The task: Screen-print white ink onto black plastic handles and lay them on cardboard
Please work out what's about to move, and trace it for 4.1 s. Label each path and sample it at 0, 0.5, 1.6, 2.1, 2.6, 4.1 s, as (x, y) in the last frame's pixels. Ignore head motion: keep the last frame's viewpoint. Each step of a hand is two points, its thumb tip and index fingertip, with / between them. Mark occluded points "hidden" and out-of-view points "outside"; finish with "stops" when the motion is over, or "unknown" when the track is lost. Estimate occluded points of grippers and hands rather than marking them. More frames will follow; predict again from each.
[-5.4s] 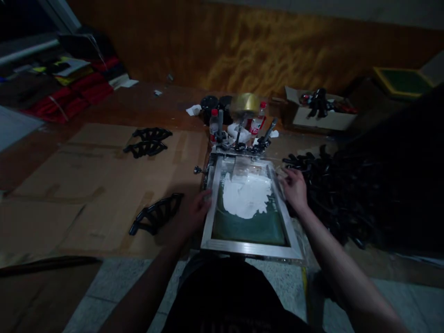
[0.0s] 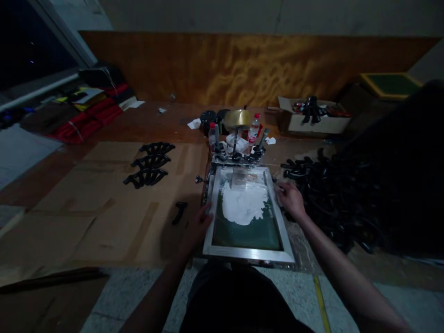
aluminium printing screen with yellow edge: (246, 211) (245, 209) (257, 166) (256, 164) (256, 164) (243, 210)
small ink-covered squeegee: (240, 179) (237, 215) (242, 148) (242, 148) (242, 148) (235, 187)
black plastic handle: hidden hidden (238, 208) (203, 209) (171, 211) (172, 213)
left hand: (211, 212)/(211, 204) (214, 216)/(213, 208) (202, 166)/(209, 164) unknown
right hand: (275, 189)/(273, 184) (244, 216)/(239, 216) (248, 209)/(250, 206) (273, 213)/(270, 214) (283, 215)/(279, 208) (241, 195)/(238, 191)

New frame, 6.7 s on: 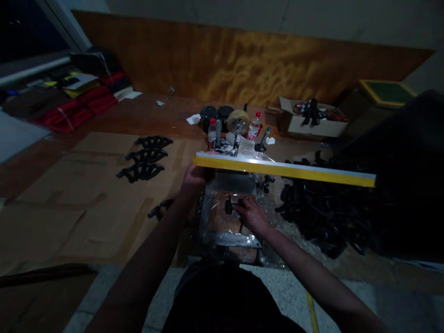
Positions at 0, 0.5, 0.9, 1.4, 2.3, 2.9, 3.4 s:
aluminium printing screen with yellow edge: (260, 164) (240, 209) (241, 209) (243, 208) (264, 163) stops
small ink-covered squeegee: (246, 148) (238, 182) (236, 207) (238, 178) (244, 146) stops
black plastic handle: (236, 206) hidden hidden hidden hidden hidden (143, 223)
black plastic handle: hidden hidden hidden hidden hidden (271, 190) (234, 205)
left hand: (206, 156)/(216, 160) (212, 210)/(209, 199) (212, 209)/(210, 200) (211, 205)/(210, 197) unknown
right hand: (242, 215)/(233, 208) (245, 186)/(246, 175) (244, 215)/(237, 214) (242, 182)/(239, 169) (260, 191)/(257, 193) (270, 185)/(272, 190) (248, 210)/(237, 200)

